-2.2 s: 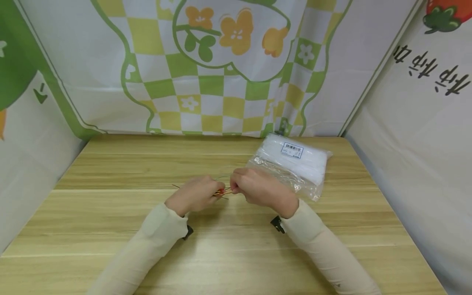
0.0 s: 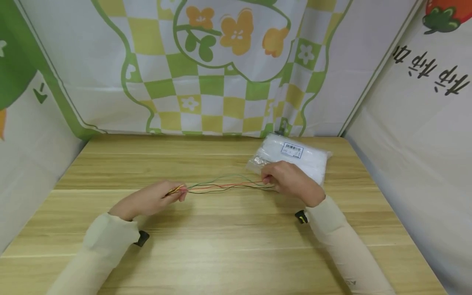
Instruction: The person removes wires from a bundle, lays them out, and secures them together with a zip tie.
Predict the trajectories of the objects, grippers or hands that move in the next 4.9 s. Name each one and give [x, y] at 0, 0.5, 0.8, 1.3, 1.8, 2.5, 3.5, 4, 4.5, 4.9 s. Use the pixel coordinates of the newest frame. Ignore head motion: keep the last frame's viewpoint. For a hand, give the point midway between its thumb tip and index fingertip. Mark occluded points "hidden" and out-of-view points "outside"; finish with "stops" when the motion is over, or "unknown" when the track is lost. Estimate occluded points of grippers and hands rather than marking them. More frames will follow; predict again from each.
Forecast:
left hand: [179, 196] [172, 197] [170, 195] [163, 194] [163, 192] [170, 194] [173, 196] [167, 194] [170, 194] [177, 193]
right hand: [261, 180] [268, 180] [272, 180] [275, 180] [274, 179] [269, 181] [267, 182] [265, 183] [270, 180] [269, 179]

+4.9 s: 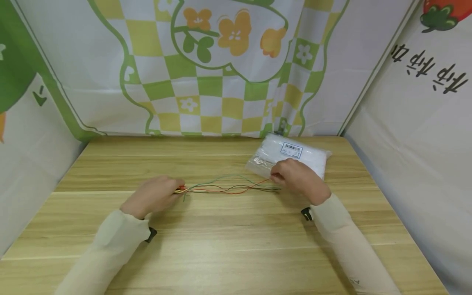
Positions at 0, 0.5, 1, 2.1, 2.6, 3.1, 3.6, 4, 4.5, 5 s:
bundle of colored wires: [180, 189] [193, 187] [205, 187] [226, 184] [221, 185] [219, 186] [197, 187] [179, 185] [175, 189] [172, 191]
left hand: [177, 194] [189, 192] [202, 192] [221, 187] [215, 190] [211, 190] [196, 192] [179, 194] [174, 197] [169, 199]
right hand: [269, 179] [260, 184] [249, 189] [228, 193] [244, 182] [238, 184] [262, 174] [270, 177] [273, 177] [273, 184]

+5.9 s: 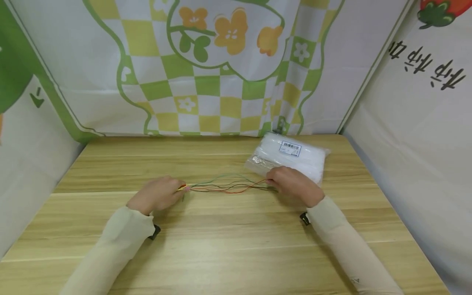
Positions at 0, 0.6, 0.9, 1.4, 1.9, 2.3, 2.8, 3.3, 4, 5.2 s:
bundle of colored wires: [181, 188] [176, 187] [179, 189] [189, 191] [199, 190] [210, 192] [222, 193] [213, 190] [190, 188] [173, 187]
yellow wire: hidden hidden hidden hidden hidden hidden [230, 193] [227, 186] [228, 184] [223, 182]
left hand: [182, 192] [177, 192] [179, 194] [185, 195] [196, 194] [204, 196] [216, 197] [208, 196] [192, 191] [164, 187]
right hand: [263, 185] [264, 186] [263, 187] [257, 187] [247, 188] [237, 192] [220, 194] [238, 183] [267, 178] [273, 179]

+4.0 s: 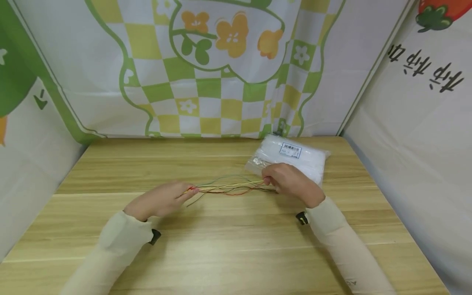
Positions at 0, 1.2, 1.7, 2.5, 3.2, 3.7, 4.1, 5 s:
bundle of colored wires: [191, 189] [174, 188] [175, 190] [180, 189] [173, 189] [181, 189] [190, 188] [215, 188]
left hand: [193, 192] [166, 188] [168, 190] [175, 192] [168, 191] [176, 193] [183, 192] [209, 192]
right hand: [268, 179] [273, 180] [269, 179] [260, 182] [263, 181] [255, 187] [248, 188] [235, 191]

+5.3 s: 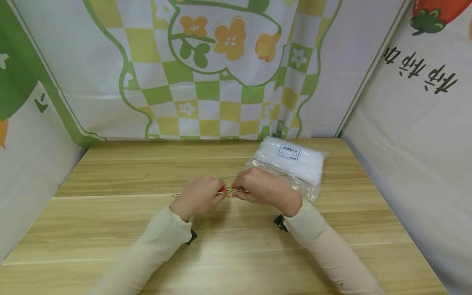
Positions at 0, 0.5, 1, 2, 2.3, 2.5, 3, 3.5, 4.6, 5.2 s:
bundle of colored wires: [223, 191] [224, 191] [223, 190] [178, 194] [177, 196] [177, 195] [177, 193] [178, 193] [177, 193] [182, 195]
left hand: [214, 194] [216, 195] [214, 194] [180, 198] [182, 196] [179, 198] [177, 194] [177, 194] [175, 196] [179, 198]
right hand: [230, 194] [234, 190] [236, 186] [270, 177] [272, 178] [272, 179] [273, 185] [266, 187] [260, 188] [260, 188]

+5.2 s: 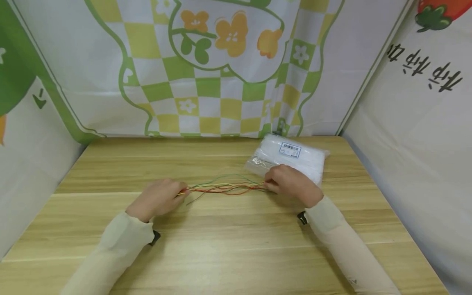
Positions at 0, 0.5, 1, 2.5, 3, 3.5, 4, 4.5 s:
bundle of colored wires: [182, 193] [193, 193] [203, 193] [227, 192] hidden hidden hidden hidden
red wire: hidden hidden hidden [232, 194] [232, 188] [228, 184] [226, 181] [226, 181]
left hand: [179, 196] [189, 197] [199, 196] [219, 197] [215, 197] [190, 189] [180, 194] [178, 192]
right hand: [261, 186] [252, 192] [246, 193] [232, 195] [253, 183] [261, 181] [267, 177] [267, 178]

